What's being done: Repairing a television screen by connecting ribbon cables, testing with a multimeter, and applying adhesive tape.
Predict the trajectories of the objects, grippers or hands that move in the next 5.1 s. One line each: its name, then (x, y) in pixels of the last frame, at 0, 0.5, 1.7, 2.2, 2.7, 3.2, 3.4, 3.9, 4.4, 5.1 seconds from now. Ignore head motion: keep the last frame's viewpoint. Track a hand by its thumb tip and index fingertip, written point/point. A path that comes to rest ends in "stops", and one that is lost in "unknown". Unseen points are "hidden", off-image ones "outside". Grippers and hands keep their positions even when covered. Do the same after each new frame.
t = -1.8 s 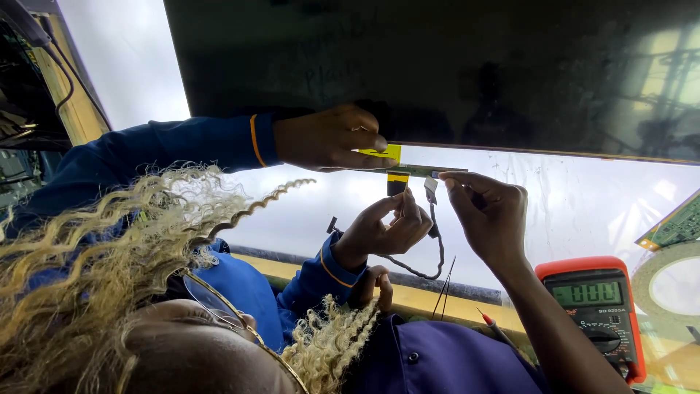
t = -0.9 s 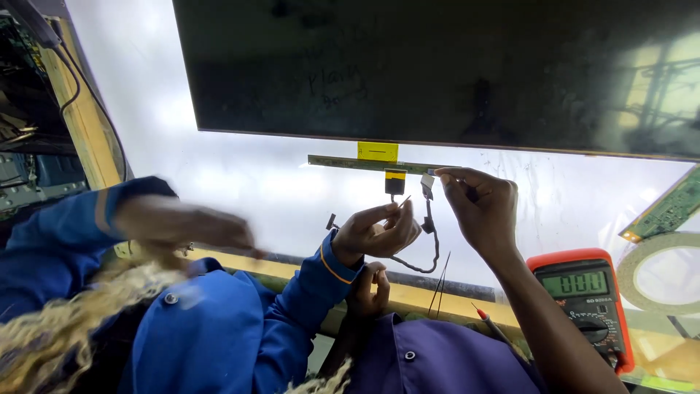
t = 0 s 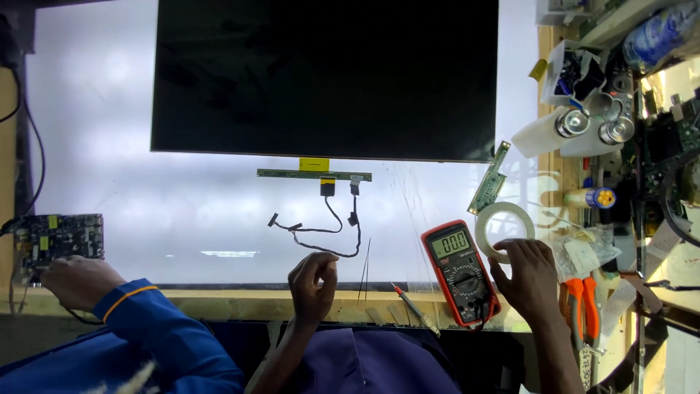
roll of thin white adhesive tape: (504, 231) (426, 264) (349, 189) (397, 238) (410, 277) (397, 280) (400, 273) (357, 212) (347, 195) (381, 246)
short strip of adhesive tape: hidden hidden hidden hidden hidden hidden hidden (314, 198) (307, 169) (346, 244)
left hand: (331, 262)/(337, 262) (392, 282)/(388, 246) (268, 188)/(275, 175) (351, 265)/(348, 246) (372, 280)/(367, 280) (377, 286)/(368, 281) (364, 292)/(361, 275) (292, 201)/(295, 196) (293, 171)/(295, 171) (343, 246)/(342, 243)
right hand: (493, 258)/(496, 249) (456, 290)/(445, 277) (334, 199)/(326, 191) (381, 264)/(371, 253) (409, 289)/(394, 270) (380, 291)/(381, 285) (383, 283)/(383, 283) (335, 195)/(337, 194) (321, 171)/(327, 171) (356, 247)/(354, 244)

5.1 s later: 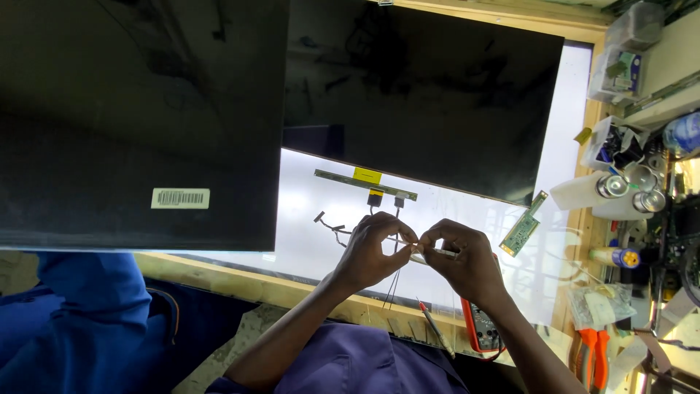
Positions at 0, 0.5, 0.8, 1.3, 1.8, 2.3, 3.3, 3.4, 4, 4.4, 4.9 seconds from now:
roll of thin white adhesive tape: (442, 254) (463, 297) (462, 310) (520, 327) (538, 292) stops
short strip of adhesive tape: (413, 245) (437, 295) (439, 310) (415, 277) (419, 291) (418, 297) (421, 301) (422, 303) (431, 307) (408, 291) (377, 245)
left hand: (410, 246)/(412, 243) (440, 295)/(447, 296) (445, 305)/(449, 301) (422, 279)/(422, 278) (423, 293)/(423, 288) (421, 297)/(422, 290) (422, 299)/(424, 298) (423, 301)/(426, 300) (433, 308)/(438, 305) (413, 297)/(410, 290) (363, 257)/(381, 228)
right hand: (421, 250)/(421, 247) (455, 301)/(456, 309) (458, 314)/(459, 320) (521, 319)/(526, 323) (534, 291)/(527, 290) (509, 295)/(525, 278) (513, 291)/(543, 253) (511, 290)/(544, 251) (471, 298)/(469, 296) (409, 294)/(410, 293) (378, 255)/(379, 257)

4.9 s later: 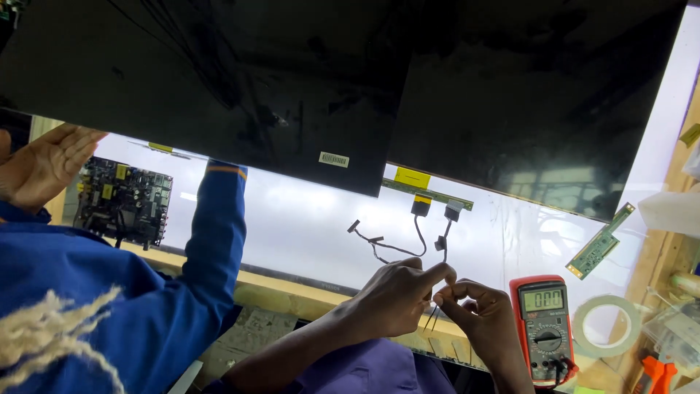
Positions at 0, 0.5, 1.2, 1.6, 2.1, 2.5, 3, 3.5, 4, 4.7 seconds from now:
short strip of adhesive tape: (440, 292) (428, 241) (407, 182) stops
left hand: (422, 306)/(451, 280) (419, 250)/(426, 211) (378, 179)/(379, 170) (379, 183)/(384, 171) (383, 181)/(385, 170) (387, 175)/(385, 168) (388, 179)/(388, 165) (384, 172)/(389, 165) (387, 177)/(390, 168) (392, 183)/(391, 168)
right hand: (438, 300)/(439, 303) (433, 244)/(434, 247) (433, 194)/(430, 199) (430, 196)/(430, 200) (427, 194)/(428, 198) (426, 193)/(427, 201) (426, 198)/(425, 203) stops

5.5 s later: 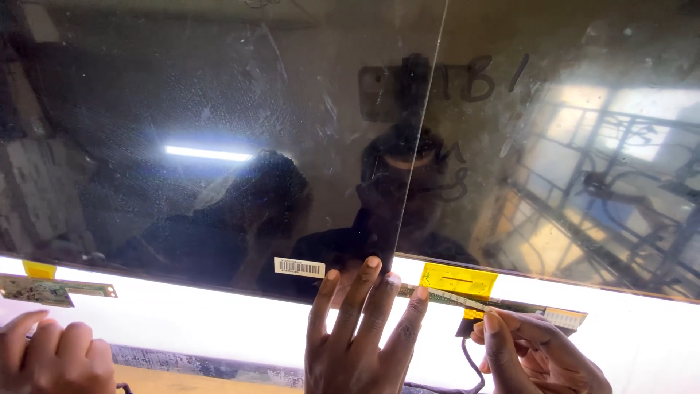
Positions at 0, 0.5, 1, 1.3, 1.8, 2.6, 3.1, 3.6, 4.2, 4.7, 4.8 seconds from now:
short strip of adhesive tape: (456, 298) (461, 299) (462, 299) (463, 297) (465, 297) (454, 302) (446, 312) (433, 322) (441, 327) (447, 314) (476, 337)
left hand: (423, 319)/(421, 296) (421, 307)/(431, 295) (415, 300)/(432, 293) (413, 302)/(433, 294) (414, 308)/(435, 292) (392, 327)/(417, 293) (412, 319)/(416, 293) (421, 327)/(412, 291) (400, 320)/(399, 301) (399, 308)/(400, 297) (396, 300)/(398, 297)
right hand: (490, 323)/(485, 319) (490, 322)/(483, 320) (493, 312)/(489, 309) (501, 317)/(498, 316) (508, 316)/(502, 310) (489, 330)/(490, 328) (463, 353)/(473, 354) (159, 337)/(167, 366) (37, 322)/(38, 357) (35, 323)/(44, 363) (36, 324)/(45, 363)

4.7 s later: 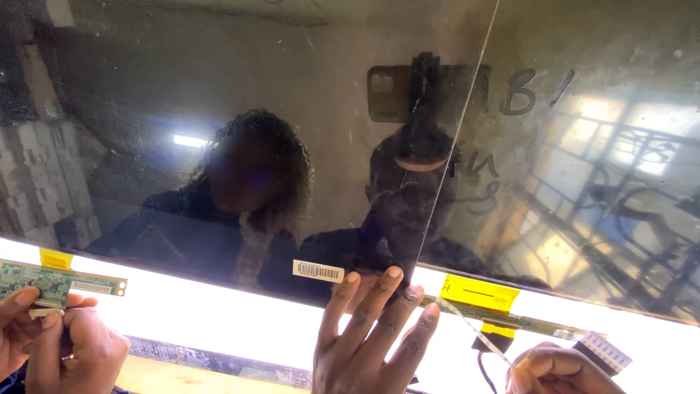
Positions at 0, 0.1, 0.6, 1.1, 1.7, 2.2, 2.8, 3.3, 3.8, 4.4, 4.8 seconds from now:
short strip of adhesive tape: (475, 332) (494, 352) (477, 323) (474, 320) (474, 319) (475, 323) (481, 325) (487, 321) (480, 314) stops
left hand: (434, 326)/(434, 315) (429, 316)/(432, 314) (424, 318)/(430, 313) (427, 323)/(435, 309) (427, 322)/(436, 308) (426, 323)/(436, 308) (434, 318)/(442, 313) (432, 317)/(444, 312) stops
right hand: (56, 314)/(63, 354) (57, 316)/(65, 355) (55, 317)/(60, 344) (60, 318)/(61, 346) (60, 316)/(63, 345) (518, 360)/(523, 358) (527, 353)/(524, 360) (520, 343)/(526, 340) (520, 332)/(523, 336) (520, 327)/(521, 333) (522, 323)/(523, 337)

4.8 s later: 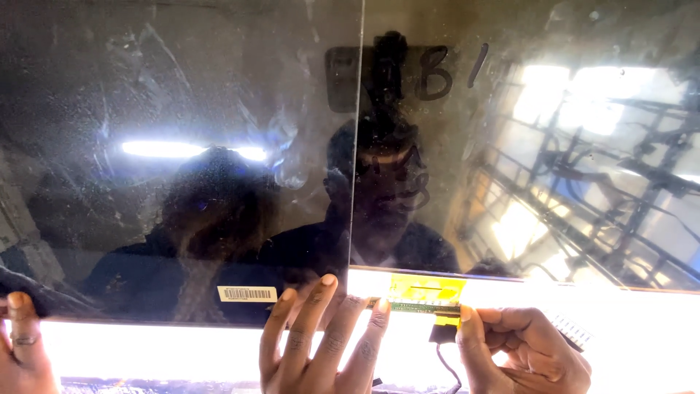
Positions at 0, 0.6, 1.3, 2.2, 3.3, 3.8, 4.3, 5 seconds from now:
left hand: (369, 317)/(386, 306) (370, 320)/(387, 307) (361, 314)/(382, 308) (370, 322)/(394, 302) (350, 325)/(392, 300) (347, 332)/(391, 299) (347, 329)/(391, 299) (359, 332)/(390, 300)
right hand: (466, 306)/(469, 319) (483, 310)/(501, 329) (458, 301)/(483, 346) (450, 320)/(417, 306) (479, 330)/(449, 305) (493, 334)/(461, 304) (508, 329)/(472, 302) (476, 332)/(445, 308)

